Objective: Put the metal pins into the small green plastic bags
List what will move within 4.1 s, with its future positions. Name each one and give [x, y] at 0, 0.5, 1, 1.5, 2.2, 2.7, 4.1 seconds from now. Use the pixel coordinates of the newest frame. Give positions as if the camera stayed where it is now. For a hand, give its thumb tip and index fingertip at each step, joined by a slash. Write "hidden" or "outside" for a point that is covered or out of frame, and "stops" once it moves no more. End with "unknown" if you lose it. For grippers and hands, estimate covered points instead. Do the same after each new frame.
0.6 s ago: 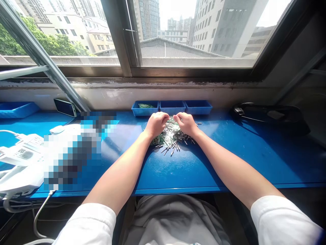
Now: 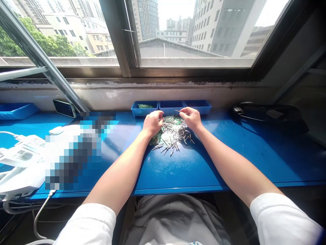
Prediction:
thin metal pin: [178, 111] [192, 105] [197, 103] hidden hidden hidden hidden
left hand: [163, 118]/[164, 114] [154, 118]/[157, 117] [155, 118]/[157, 117] [158, 120]/[160, 121] [160, 122]/[161, 122] [162, 120]/[164, 121] [170, 119]/[171, 117]
right hand: [181, 113]/[180, 113] [195, 110]/[193, 107] [191, 115]/[194, 104] [191, 115]/[194, 104] [190, 114]/[190, 105] [170, 127]/[169, 124] [175, 116]/[174, 120]

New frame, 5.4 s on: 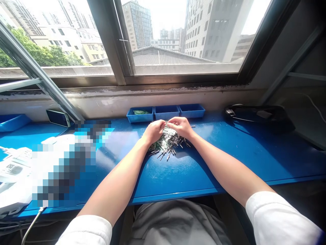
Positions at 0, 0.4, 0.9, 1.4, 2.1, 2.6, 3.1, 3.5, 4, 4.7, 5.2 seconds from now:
thin metal pin: [167, 122] [183, 106] hidden hidden hidden hidden hidden hidden hidden hidden hidden
thin metal pin: hidden hidden hidden hidden hidden [164, 128] [168, 123] [167, 122] [167, 122] hidden hidden
left hand: [165, 124]/[167, 123] [159, 124]/[159, 120] [161, 126]/[161, 124] [156, 127]/[161, 126] [160, 128]/[164, 128] [162, 129]/[164, 126] [165, 126]/[165, 126] [165, 125]/[166, 124] [165, 124]/[165, 125] [159, 126]/[159, 126] [161, 126]/[160, 128]
right hand: [167, 125]/[167, 125] [180, 117]/[182, 108] [183, 119]/[187, 109] [171, 125]/[171, 126] [163, 132]/[163, 134] [164, 131]/[165, 132] [170, 122]/[171, 126] [169, 124]/[170, 127] [169, 124]/[169, 124] [185, 120]/[188, 109] [170, 127]/[169, 121]

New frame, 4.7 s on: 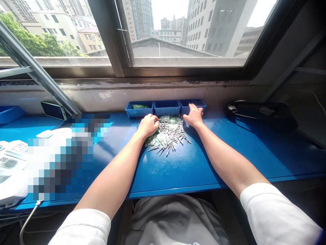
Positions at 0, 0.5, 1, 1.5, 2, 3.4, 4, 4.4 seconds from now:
thin metal pin: hidden hidden hidden [167, 119] [167, 117] [184, 102] hidden hidden
left hand: [159, 122]/[158, 122] [161, 122]/[160, 123] [162, 124]/[162, 124] [164, 121]/[166, 121] [165, 119]/[166, 118] [149, 117]/[152, 115] [156, 122]/[157, 122] [161, 126]/[161, 127]
right hand: [185, 115]/[189, 104] [170, 123]/[168, 117] [164, 129]/[163, 129] [168, 121]/[167, 123] [168, 118]/[168, 120] [182, 114]/[182, 106] [181, 115]/[183, 105] [174, 119]/[172, 112]

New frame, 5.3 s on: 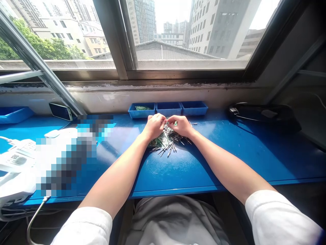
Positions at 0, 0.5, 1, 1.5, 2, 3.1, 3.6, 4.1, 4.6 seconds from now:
thin metal pin: [167, 120] [168, 119] [167, 119] [168, 121] [183, 105] hidden hidden hidden hidden
left hand: [166, 121]/[166, 122] [167, 121]/[167, 122] [166, 121]/[167, 123] [167, 121]/[167, 124] [152, 119]/[152, 117] [159, 123]/[154, 117] [159, 124]/[156, 119] [159, 123]/[156, 120] [157, 123]/[157, 123]
right hand: [168, 125]/[166, 123] [169, 122]/[168, 124] [168, 122]/[167, 123] [171, 124]/[169, 124] [183, 116]/[180, 108] [170, 113]/[171, 109] [170, 114]/[171, 110] [173, 117]/[171, 117] [175, 122]/[173, 123]

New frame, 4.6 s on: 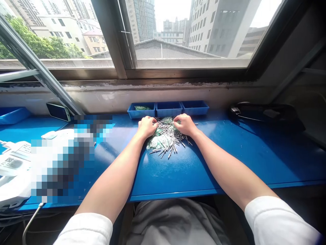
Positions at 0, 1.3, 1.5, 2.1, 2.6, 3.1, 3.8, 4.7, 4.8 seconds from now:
thin metal pin: hidden [168, 119] [168, 119] [169, 120] [168, 119] [169, 120] [179, 105] [191, 103] [191, 104]
left hand: [157, 123]/[157, 123] [164, 120]/[165, 120] [165, 122]/[166, 122] [166, 123]/[167, 123] [166, 122]/[167, 122] [159, 118]/[159, 111] [155, 121]/[157, 119] [156, 122]/[155, 121] [156, 122]/[155, 121]
right hand: [175, 122]/[173, 124] [171, 121]/[169, 122] [172, 119]/[171, 123] [171, 120]/[172, 125] [170, 117]/[173, 126] [168, 122]/[168, 124] [175, 118]/[177, 108] [186, 115]/[188, 106] [185, 116]/[188, 106]

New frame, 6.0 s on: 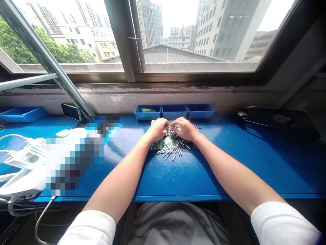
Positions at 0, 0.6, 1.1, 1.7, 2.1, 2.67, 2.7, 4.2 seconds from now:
thin metal pin: [170, 125] [173, 122] [174, 121] [173, 121] [180, 110] [194, 107] [195, 107] hidden
left hand: [168, 127]/[168, 128] [169, 124]/[171, 124] [171, 124]/[173, 125] [169, 124]/[172, 122] [165, 124]/[162, 121] [166, 126]/[163, 124] [166, 126]/[163, 124] [166, 124]/[165, 124]
right hand: [173, 128]/[171, 127] [173, 125]/[173, 129] [175, 122]/[180, 130] [175, 123]/[175, 124] [182, 121]/[180, 113] [188, 119]/[192, 108] [188, 119]/[192, 108] [170, 133]/[168, 132]

